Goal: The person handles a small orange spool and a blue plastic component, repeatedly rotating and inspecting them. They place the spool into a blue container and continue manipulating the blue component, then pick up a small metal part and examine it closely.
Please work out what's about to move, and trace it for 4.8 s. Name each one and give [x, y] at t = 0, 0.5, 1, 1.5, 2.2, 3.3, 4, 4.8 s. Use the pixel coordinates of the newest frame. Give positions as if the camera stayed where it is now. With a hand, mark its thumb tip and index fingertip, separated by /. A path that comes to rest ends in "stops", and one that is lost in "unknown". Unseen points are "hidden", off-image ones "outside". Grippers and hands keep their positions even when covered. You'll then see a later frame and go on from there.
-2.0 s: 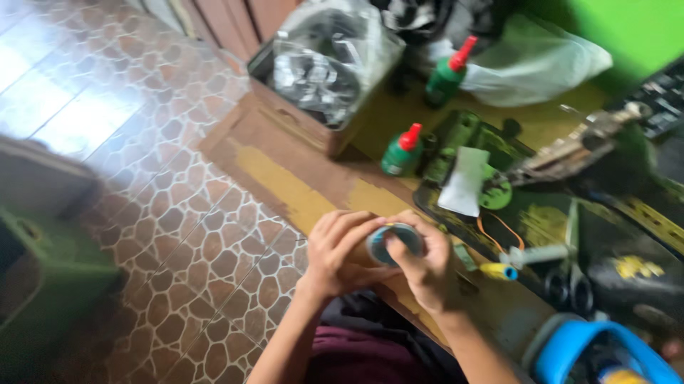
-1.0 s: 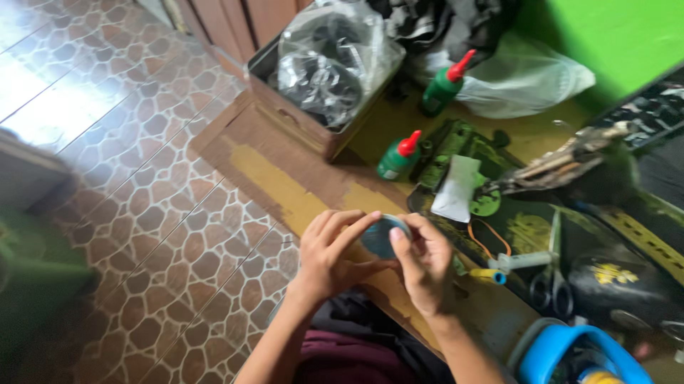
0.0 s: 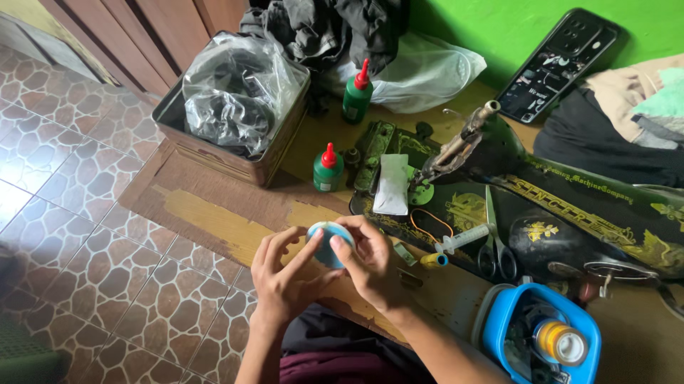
round blue plastic disc: [329, 244] [323, 244] [340, 236] [350, 220] [376, 211] [373, 220] [373, 214] [379, 211]
left hand: [341, 268]/[319, 230] [334, 264]/[305, 228] [340, 262]/[327, 226] [352, 248]/[325, 191] [367, 207]/[358, 196] [379, 238]/[377, 194] [384, 228]/[380, 186] [385, 230]/[383, 187]
right hand: [335, 241]/[329, 232] [336, 251]/[324, 230] [350, 240]/[343, 223] [366, 227]/[354, 217] [385, 227]/[385, 211] [379, 232]/[383, 214] [380, 232]/[373, 227] [383, 238]/[378, 225]

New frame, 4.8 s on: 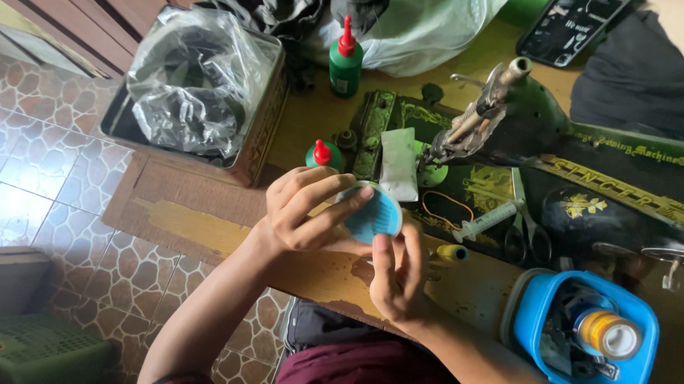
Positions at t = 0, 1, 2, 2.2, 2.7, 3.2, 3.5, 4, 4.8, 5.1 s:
round blue plastic disc: [371, 213] [367, 219] [363, 221] [361, 224] [357, 234] [350, 240] [349, 243] [333, 247] [302, 249] [310, 248]
left hand: [379, 236]/[367, 190] [377, 236]/[368, 194] [372, 246]/[358, 202] [371, 243]/[355, 203] [361, 260]/[350, 215] [352, 275]/[341, 220] [348, 255]/[344, 226] [340, 281]/[295, 232] [313, 273]/[266, 231] [323, 266]/[278, 227]
right hand: [381, 242]/[374, 225] [365, 243]/[392, 196] [362, 246]/[389, 198] [361, 250]/[387, 200] [362, 254]/[382, 200] [358, 259]/[372, 207] [356, 254]/[373, 208] [347, 264]/[355, 210] [322, 262]/[317, 219] [321, 262]/[316, 219]

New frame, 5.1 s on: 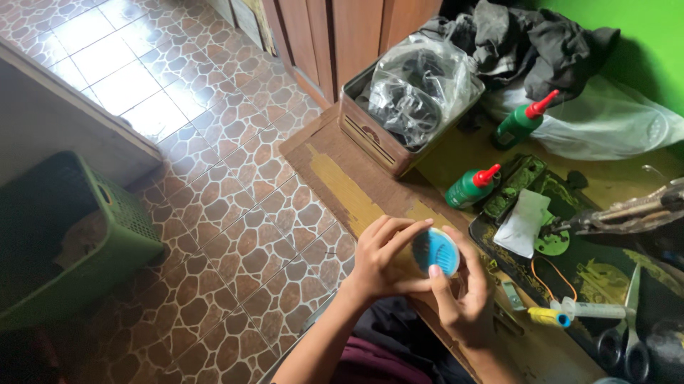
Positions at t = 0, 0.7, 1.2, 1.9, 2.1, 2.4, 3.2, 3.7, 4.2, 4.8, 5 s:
round blue plastic disc: [435, 252] [427, 247] [427, 248] [426, 248] [423, 247] [424, 243] [430, 258] [434, 269] [439, 270] [431, 273] [432, 275]
left hand: [437, 273]/[426, 219] [434, 267]/[419, 218] [433, 269]/[418, 218] [431, 267]/[418, 218] [433, 265]/[414, 218] [435, 263]/[415, 215] [434, 285]/[425, 225] [441, 295]/[432, 235] [438, 299]/[432, 237] [431, 307]/[427, 237] [431, 309]/[429, 239]
right hand: [435, 269]/[448, 231] [442, 266]/[452, 231] [438, 266]/[453, 228] [436, 266]/[456, 227] [434, 265]/[442, 226] [435, 266]/[451, 227] [445, 277]/[453, 233] [442, 289]/[448, 236] [445, 300]/[460, 241] [441, 306]/[447, 240] [442, 301]/[443, 243]

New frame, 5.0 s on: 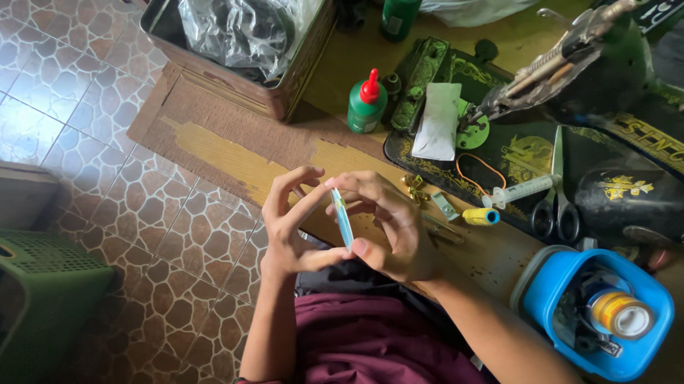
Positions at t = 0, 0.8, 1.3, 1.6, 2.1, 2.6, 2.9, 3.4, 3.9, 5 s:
round blue plastic disc: [342, 218] [338, 220] [339, 219] [341, 219] [337, 216] [333, 213] [334, 210] [330, 201] [333, 198] [347, 196]
left hand: [357, 250]/[330, 180] [356, 256]/[326, 183] [359, 249]/[325, 180] [359, 247]/[329, 182] [358, 247]/[326, 181] [354, 240]/[319, 179] [353, 233]/[316, 178] [349, 214]/[314, 178] [348, 209]/[318, 176] [348, 216]/[330, 170]
right hand: [357, 242]/[339, 180] [349, 249]/[337, 188] [355, 250]/[337, 196] [358, 248]/[338, 197] [353, 246]/[336, 203] [352, 247]/[331, 201] [347, 243]/[332, 199] [341, 222]/[336, 197] [351, 208]/[351, 180] [345, 215]/[343, 202]

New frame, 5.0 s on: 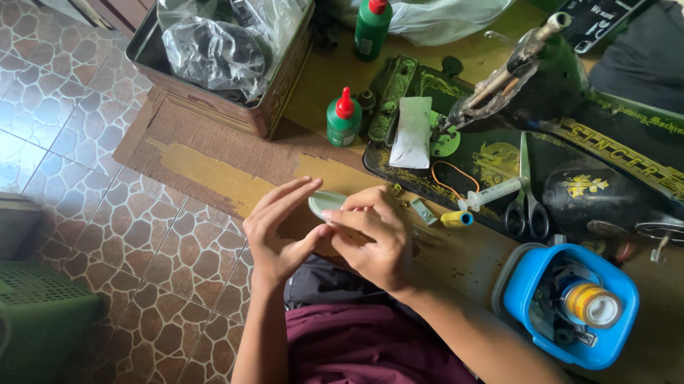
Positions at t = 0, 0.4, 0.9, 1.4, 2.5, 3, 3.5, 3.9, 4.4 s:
round blue plastic disc: [329, 206] [325, 204] [310, 203] [321, 208] [347, 202] [340, 209] [336, 213] [339, 207] [376, 268]
left hand: [332, 224]/[313, 182] [332, 228]/[308, 179] [317, 230]/[289, 178] [321, 234]/[301, 183] [340, 230]/[320, 176] [342, 241]/[320, 182] [338, 244]/[326, 189] [338, 240]/[328, 181] [362, 293]/[368, 231]
right hand: [329, 224]/[326, 211] [324, 228]/[331, 208] [324, 230]/[326, 205] [328, 233]/[327, 199] [352, 203]/[364, 183] [354, 206]/[357, 184] [355, 199]/[353, 183] [360, 200]/[357, 184] [385, 305]/[401, 248]

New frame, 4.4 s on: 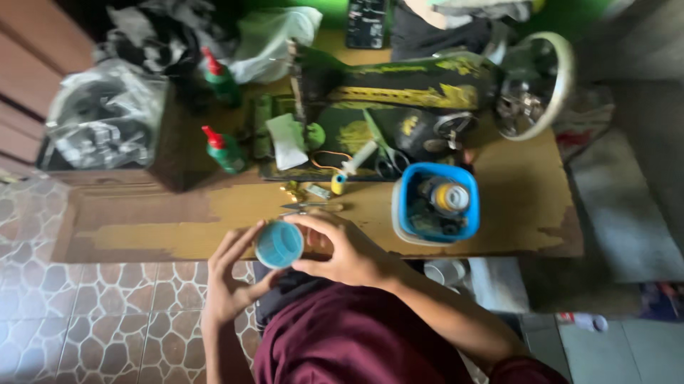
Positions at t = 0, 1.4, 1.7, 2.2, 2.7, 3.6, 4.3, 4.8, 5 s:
round blue plastic disc: [279, 243] [432, 190] [435, 186] [436, 184] [435, 186] [432, 186] [429, 179] stops
small orange spool: [450, 196] [450, 196] [453, 199] [456, 199] [456, 205] [451, 220] [449, 212] stops
left hand: [283, 271]/[262, 219] [418, 227]/[408, 177] [424, 228]/[418, 186] [434, 241]/[429, 197] [438, 240]/[431, 196] [432, 241]/[427, 198] [409, 242]/[407, 206] [333, 206]/[330, 170] [315, 209]/[309, 177]
right hand: [296, 267]/[287, 218] [430, 217]/[445, 182] [429, 214]/[445, 178] [439, 214]/[452, 176] [447, 218]/[457, 188] [452, 220]/[461, 209] [438, 212]/[444, 198] [360, 264]/[358, 257] [340, 255]/[339, 243]

